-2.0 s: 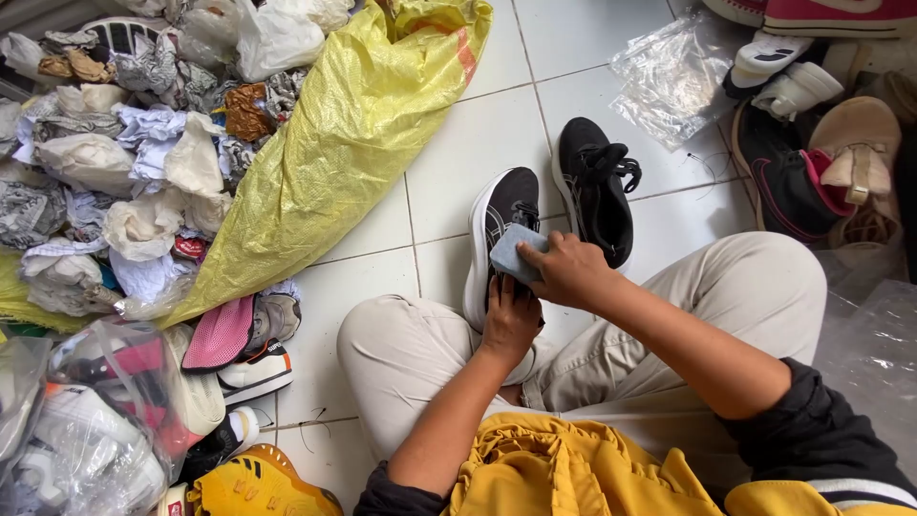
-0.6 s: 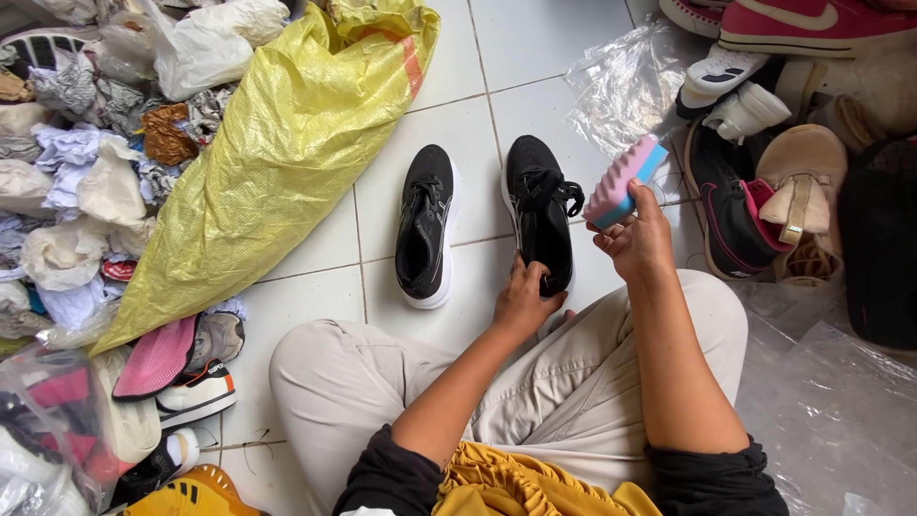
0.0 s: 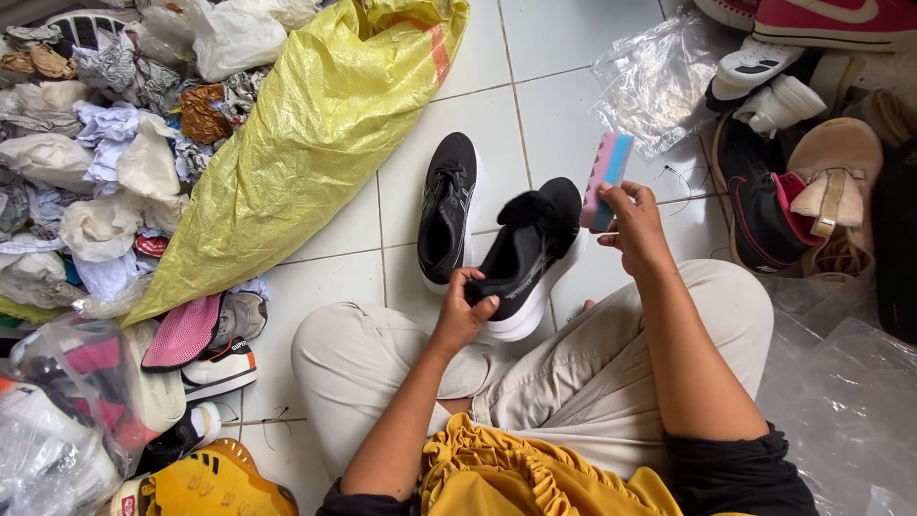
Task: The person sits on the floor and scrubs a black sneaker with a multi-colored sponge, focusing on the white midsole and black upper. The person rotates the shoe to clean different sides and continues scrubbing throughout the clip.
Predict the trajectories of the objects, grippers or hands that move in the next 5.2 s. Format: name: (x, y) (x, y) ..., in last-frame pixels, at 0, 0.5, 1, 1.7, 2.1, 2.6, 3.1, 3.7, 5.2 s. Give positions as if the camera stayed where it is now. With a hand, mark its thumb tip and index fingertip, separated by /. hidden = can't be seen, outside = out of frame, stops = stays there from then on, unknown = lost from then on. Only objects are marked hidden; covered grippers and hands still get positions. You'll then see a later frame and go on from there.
pink and blue sponge: (606, 181) (599, 187) (593, 187) (606, 193) (577, 233) (576, 201) (555, 184) (468, 293) (540, 231)
black sneaker with white midsole: (527, 258) (536, 260) (536, 260) (536, 260) (527, 270) (505, 284) (486, 267) (494, 256) (480, 270)
black sneaker with white midsole: (449, 209) (454, 206) (459, 184) (451, 179) stops
left hand: (496, 298)/(479, 277) (475, 275)/(450, 257) (444, 238)/(412, 208) (508, 331)/(496, 301) (514, 324)/(477, 273) (482, 297)/(451, 265) (440, 272)/(430, 262) (421, 266)/(425, 258) (426, 265)/(431, 260)
right hand: (605, 184)/(620, 188) (595, 191)/(621, 190) (589, 192)/(616, 190) (584, 209)/(632, 187) (561, 244)/(578, 231) (548, 238)/(573, 197) (529, 213)/(559, 173) (495, 290)/(457, 271) (550, 261)/(550, 221)

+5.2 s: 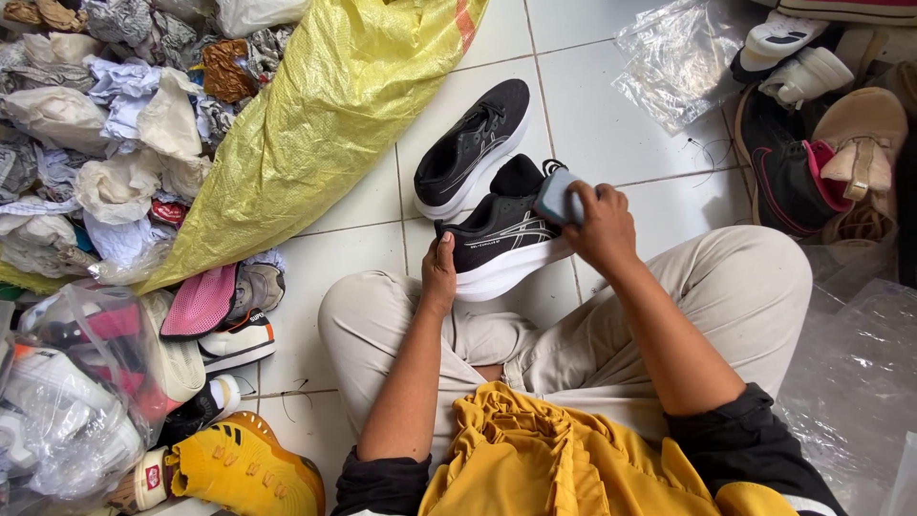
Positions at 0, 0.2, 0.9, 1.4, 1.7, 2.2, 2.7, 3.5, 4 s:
pink and blue sponge: (562, 198) (585, 192) (560, 233) (467, 278) (456, 340) (566, 200) (592, 177) (472, 264) (475, 298)
black sneaker with white midsole: (506, 234) (513, 235) (514, 232) (522, 223) (518, 228) (501, 229) (500, 231) (521, 214) (511, 216)
left hand: (447, 232)/(448, 230) (448, 234)/(450, 231) (448, 230)/(448, 230) (455, 243)/(480, 253) (454, 233)/(482, 232) (440, 231)/(455, 230) (426, 240)/(434, 241) (441, 234)/(448, 233) (452, 232)/(495, 245)
right hand: (571, 229)/(572, 188) (592, 218)/(601, 185) (536, 250)/(567, 226) (460, 316)/(470, 267) (465, 360)/(453, 317) (573, 224)/(568, 186) (594, 199)/(599, 171) (473, 303)/(474, 255) (485, 337)/(482, 281)

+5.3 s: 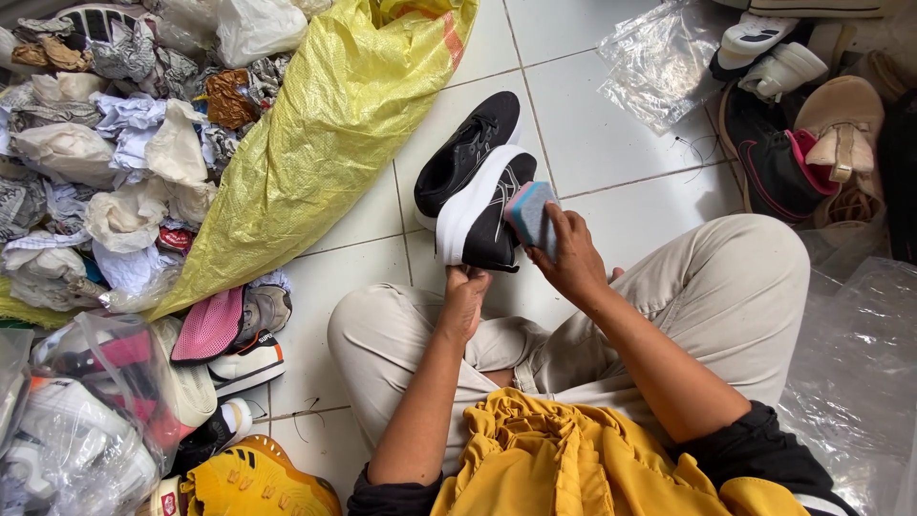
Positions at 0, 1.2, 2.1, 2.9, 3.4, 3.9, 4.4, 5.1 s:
pink and blue sponge: (532, 215) (521, 186) (555, 162) (504, 193) (498, 195) (579, 156) (462, 223) (582, 154)
black sneaker with white midsole: (484, 211) (494, 213) (488, 214) (489, 215) (502, 217) (509, 213) (517, 199) (511, 212)
left hand: (491, 271)/(471, 255) (436, 226)/(465, 226) (418, 233)/(449, 229) (426, 230)/(462, 233) (436, 222)/(470, 227) (443, 223)/(472, 226) stops
right hand: (528, 250)/(550, 202) (536, 214)/(522, 174) (551, 188)/(563, 152) (524, 199)/(505, 169) (518, 207)/(493, 181) (578, 186)/(586, 142) (475, 255)/(461, 215) (567, 173)/(589, 148)

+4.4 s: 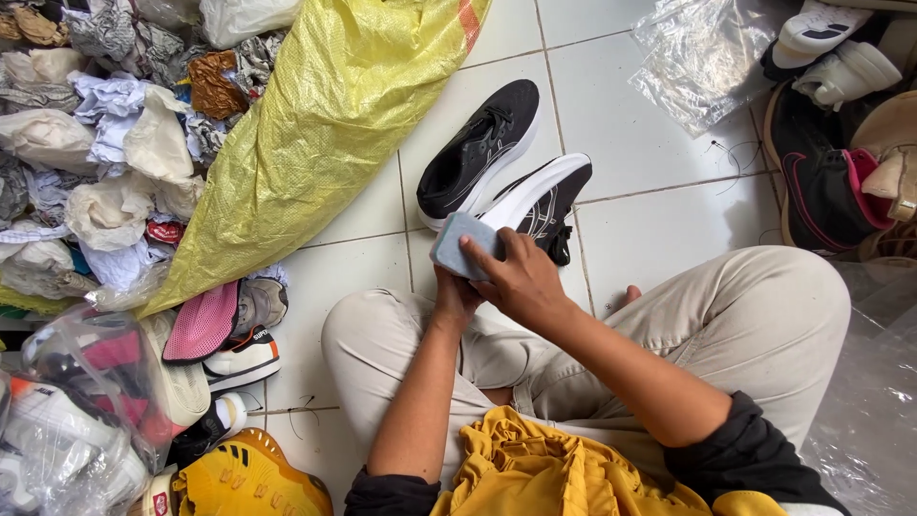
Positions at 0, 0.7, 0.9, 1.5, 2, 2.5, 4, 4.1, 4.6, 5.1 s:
pink and blue sponge: (466, 247) (605, 166) (607, 169) (629, 145) (533, 215) (615, 171) (517, 227) (554, 201) (615, 173) (599, 156)
black sneaker with white midsole: (529, 215) (520, 230) (518, 232) (523, 232) (533, 246) (533, 246) (521, 237) (519, 238) (519, 230) (513, 226)
left hand: (447, 242)/(480, 242) (446, 243)/(476, 239) (442, 244)/(473, 238) (439, 248)/(483, 247) (450, 245)/(485, 248) (449, 245)/(486, 247) (431, 250)/(483, 259) (433, 248)/(485, 259) (432, 250)/(488, 261) (429, 259)/(483, 263)
right hand: (477, 280)/(464, 240) (586, 186)/(613, 159) (588, 187)/(614, 162) (605, 175)/(659, 132) (551, 221)/(527, 195) (637, 199)/(633, 153) (545, 245)/(520, 219) (577, 224)/(558, 193) (603, 201)/(635, 169) (582, 187)/(622, 145)

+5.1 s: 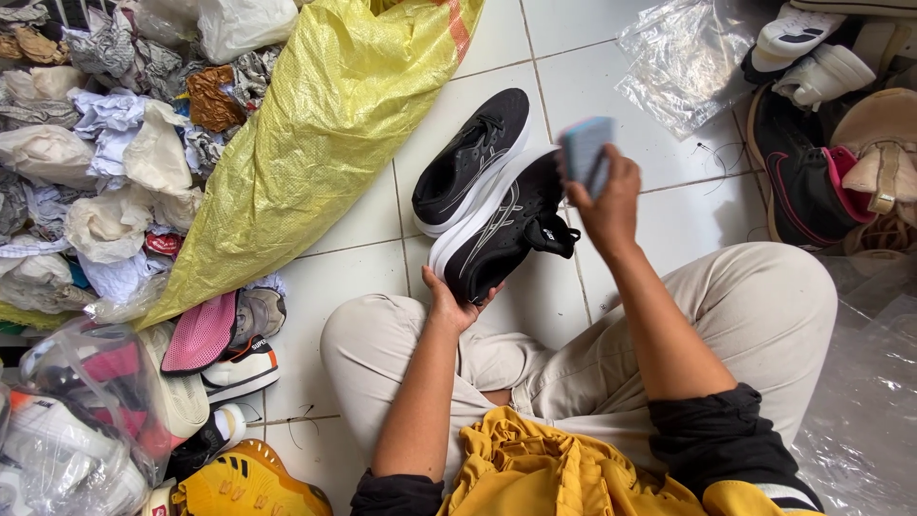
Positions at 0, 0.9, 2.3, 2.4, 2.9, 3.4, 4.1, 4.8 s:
pink and blue sponge: (586, 155) (600, 165) (620, 163) (609, 168) (586, 177) (550, 169) (522, 202) (564, 221)
left hand: (424, 261)/(477, 264) (419, 266)/(469, 266) (447, 262)/(434, 254) (445, 263)/(435, 256) (444, 260)/(436, 253) (452, 259)/(442, 250) (449, 256)/(439, 248) (448, 255)/(415, 244)
right hand: (570, 185)/(608, 144) (577, 185)/(621, 159) (611, 171)/(643, 156) (602, 174)/(630, 157) (565, 198)/(591, 176) (549, 203)/(553, 169) (525, 228)/(526, 200) (568, 235)/(584, 206)

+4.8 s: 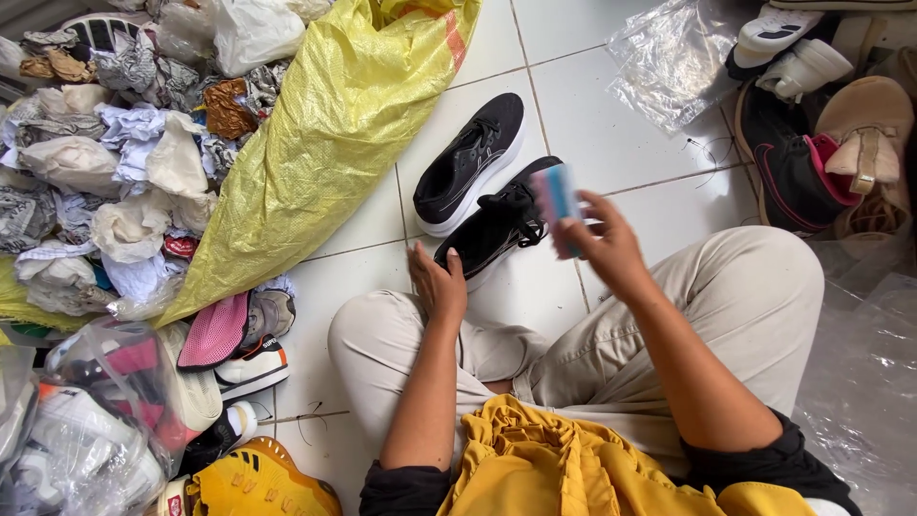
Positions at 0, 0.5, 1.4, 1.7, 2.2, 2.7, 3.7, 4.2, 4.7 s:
pink and blue sponge: (557, 209) (565, 218) (524, 216) (524, 219) (526, 216) (543, 205) (509, 248) (512, 310) (534, 225)
left hand: (449, 249)/(417, 240) (499, 247)/(491, 234) (512, 240)/(496, 250) (499, 252)/(501, 259) (494, 242)/(490, 248) (497, 255)/(483, 247) (485, 244)/(483, 243) (471, 237)/(470, 240) (504, 250)/(497, 250)
right hand: (561, 221)/(576, 194) (552, 226)/(590, 209) (526, 249)/(549, 192) (517, 254)/(549, 197) (513, 251)/(550, 196) (518, 228)/(564, 188) (506, 284)/(528, 229) (520, 341)/(505, 297) (517, 251)/(549, 210)

